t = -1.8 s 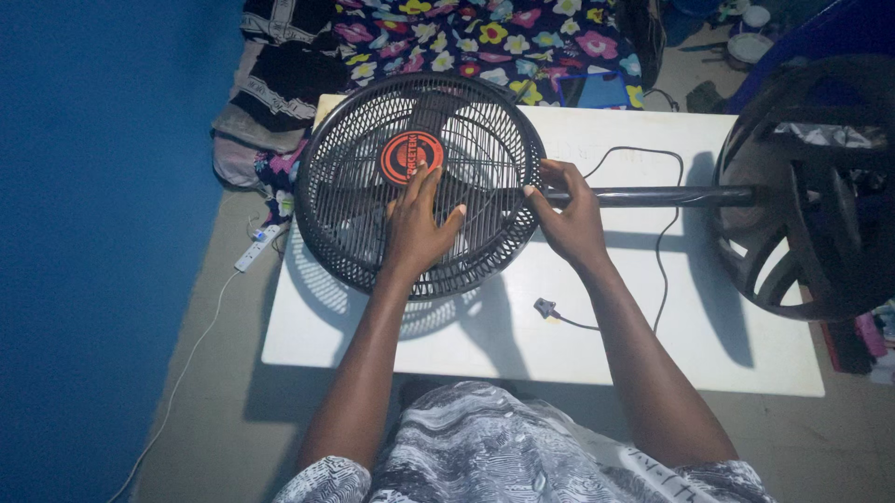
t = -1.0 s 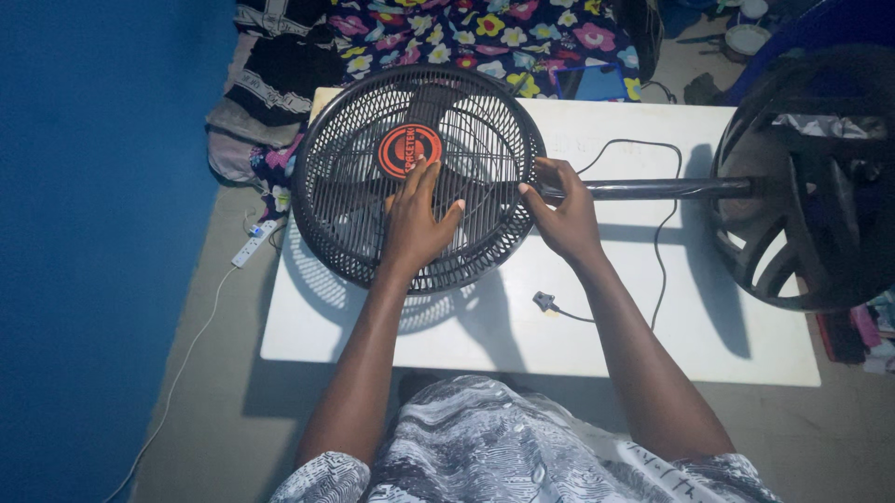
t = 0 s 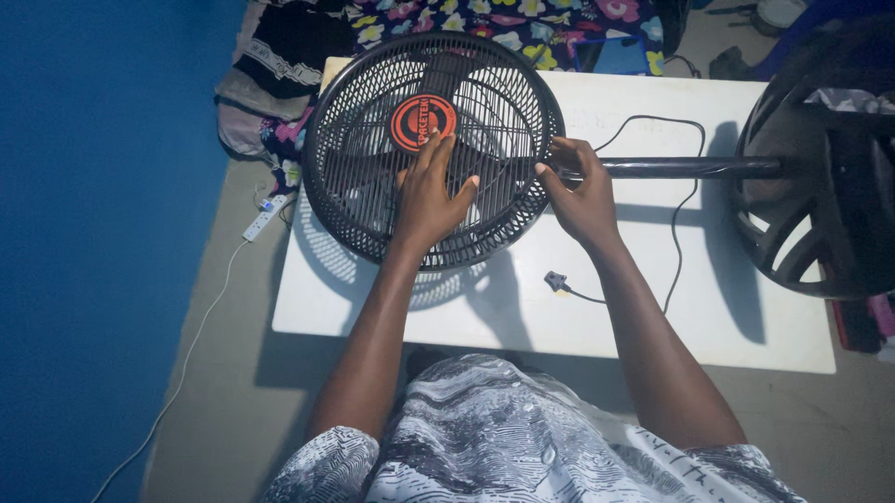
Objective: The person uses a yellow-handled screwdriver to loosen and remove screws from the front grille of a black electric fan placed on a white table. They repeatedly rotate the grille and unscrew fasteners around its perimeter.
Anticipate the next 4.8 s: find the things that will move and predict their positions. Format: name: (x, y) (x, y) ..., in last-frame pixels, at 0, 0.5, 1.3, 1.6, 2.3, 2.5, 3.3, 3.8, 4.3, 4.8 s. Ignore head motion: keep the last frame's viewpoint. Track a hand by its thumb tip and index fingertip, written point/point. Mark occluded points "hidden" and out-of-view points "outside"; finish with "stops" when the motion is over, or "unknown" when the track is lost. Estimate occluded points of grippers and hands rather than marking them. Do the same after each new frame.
yellow-handled screwdriver: hidden hidden hidden hidden hidden hidden (556, 264) (556, 264) (556, 255) (565, 247)
left hand: (474, 182)/(447, 133) (472, 183)/(446, 136) (485, 189)/(454, 143) (487, 194)/(456, 149) (466, 182)/(442, 132) (461, 182)/(442, 130) (531, 218)/(529, 166) (544, 233)/(536, 182) (547, 226)/(535, 171) (533, 216)/(521, 165)
right hand: (539, 167)/(554, 141) (541, 168)/(554, 143) (559, 163)/(570, 138) (566, 163)/(573, 138) (561, 164)/(577, 141) (568, 170)/(584, 150) (643, 222)/(655, 212) (610, 231)/(611, 234) (551, 260)/(562, 255) (562, 253)/(571, 251)

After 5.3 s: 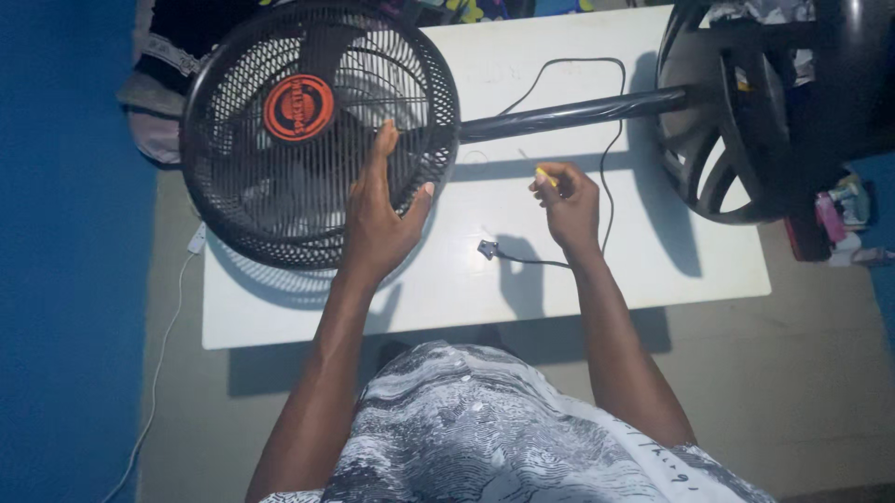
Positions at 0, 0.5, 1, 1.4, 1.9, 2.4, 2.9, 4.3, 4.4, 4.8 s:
yellow-handled screwdriver: (541, 175) (577, 130) (615, 112) (604, 65) (628, 65) (607, 68) hidden hidden hidden hidden
black electric standing fan: (337, 137) (337, 137) (337, 137) (337, 137) (337, 137) (337, 137) (359, 46) (347, 56) stops
left hand: (426, 189)/(385, 120) (394, 170)/(337, 99) (380, 153)/(330, 95) (388, 132)/(322, 74) (459, 113)/(432, 54) (463, 93)/(438, 37) (353, 116)/(304, 87) (288, 151)/(244, 175) stops
right hand: (537, 176)/(537, 171) (584, 131)/(569, 136) (611, 123)/(615, 121) (595, 76)/(607, 75) (620, 75)/(621, 68) (598, 76)/(596, 74) (536, 45)/(554, 21) (474, 55)/(496, 19) (479, 55)/(497, 20) (531, 46)/outside

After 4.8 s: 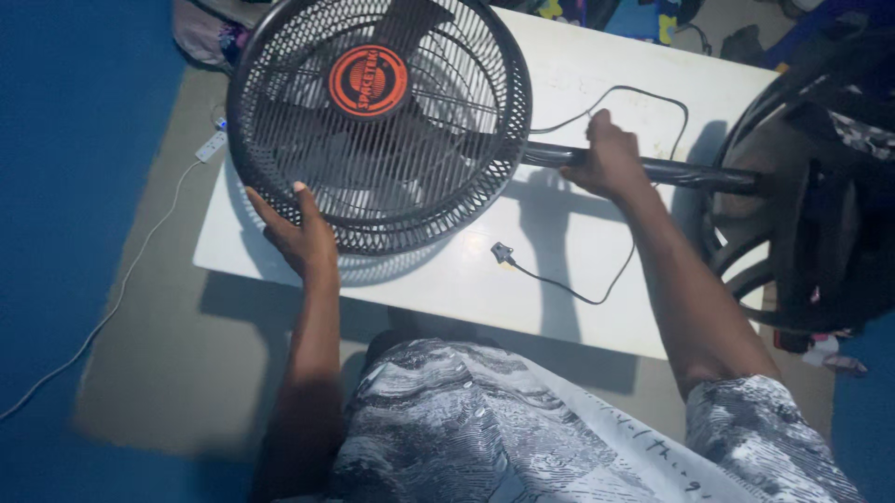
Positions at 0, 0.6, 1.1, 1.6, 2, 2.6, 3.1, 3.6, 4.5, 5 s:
yellow-handled screwdriver: hidden (612, 144) (616, 134) (661, 148) (696, 178) (755, 230) (688, 185) (608, 163) (585, 163) (584, 165)
black electric standing fan: (394, 122) (391, 123) (394, 122) (428, 147) stops
left hand: (301, 188)/(244, 191) (300, 182)/(247, 187) (315, 177)/(244, 171) (456, 131)/(444, 86) (549, 173)/(558, 131) (579, 183)/(587, 140) (566, 220)/(560, 162) (530, 218)/(544, 130) stops
right hand: (564, 172)/(595, 130) (592, 188)/(617, 161) (587, 183)/(618, 154) (641, 157)/(652, 169) (730, 220)/(699, 223) (743, 216)/(739, 222) (677, 188)/(683, 183) (605, 163)/(606, 159) (581, 164)/(581, 161) (580, 167)/(581, 164)

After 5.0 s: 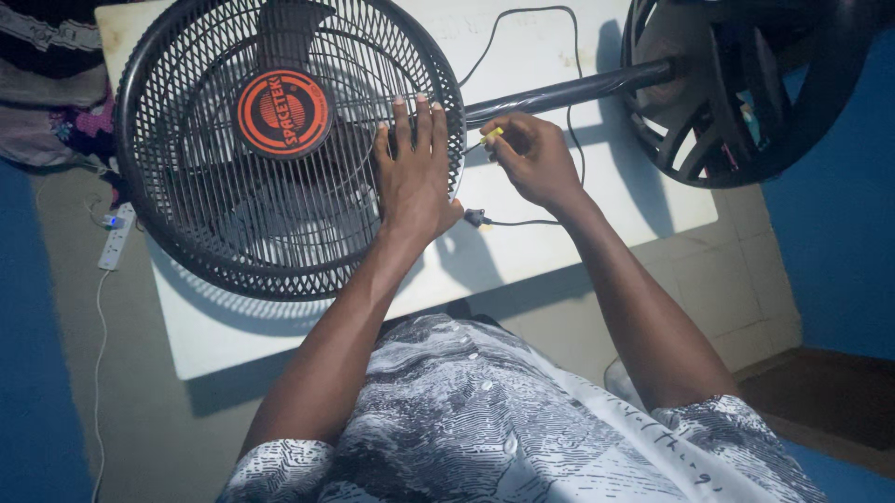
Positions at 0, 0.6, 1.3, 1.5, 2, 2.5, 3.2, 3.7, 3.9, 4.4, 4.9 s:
yellow-handled screwdriver: (489, 137) (476, 140) (476, 146) (477, 143) (479, 150) (472, 150) stops
right hand: (486, 142)/(486, 136) (482, 142)/(471, 128) (476, 131)/(496, 144) (475, 139)/(496, 147) (478, 139)/(497, 144) (472, 141)/(490, 144) (471, 145)/(469, 137) (465, 145)/(479, 138) (479, 144)/(473, 136) (480, 135)/(485, 135) (463, 130)/(474, 129)

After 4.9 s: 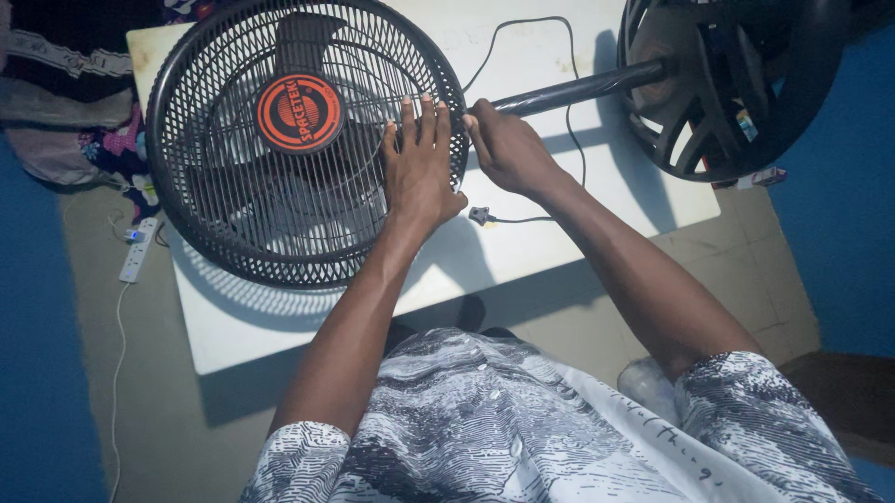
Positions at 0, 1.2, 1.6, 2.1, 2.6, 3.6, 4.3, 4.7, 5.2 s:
right hand: (469, 122)/(479, 122) (470, 116)/(480, 111) (472, 117)/(482, 111) (465, 126)/(473, 110) (466, 126)/(472, 111) (488, 143)/(472, 109) (483, 142)/(469, 109) (472, 119)/(481, 111) (480, 132)/(474, 110)

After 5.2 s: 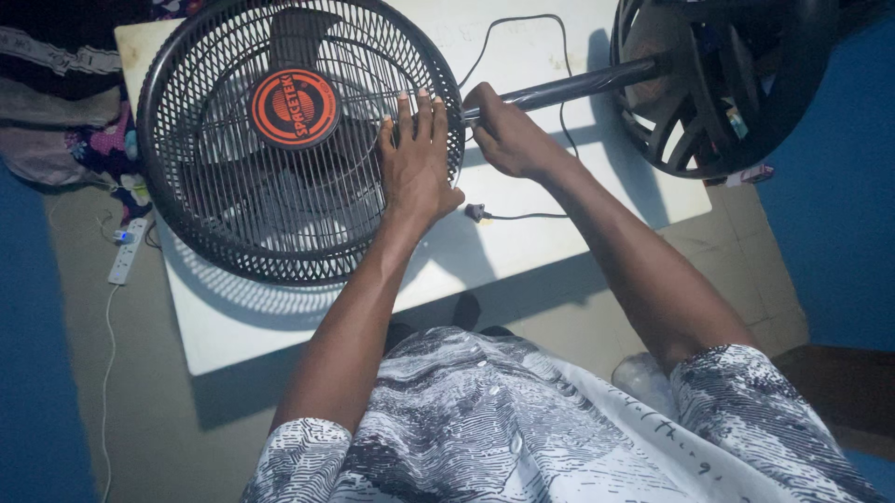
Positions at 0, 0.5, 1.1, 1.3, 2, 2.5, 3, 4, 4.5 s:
right hand: (478, 127)/(471, 105) (478, 129)/(466, 99) (476, 127)/(472, 102) (475, 123)/(471, 98) (477, 127)/(471, 104) (471, 119)/(473, 107) (480, 130)/(476, 115) (469, 146)/(474, 138) (476, 138)/(479, 136)

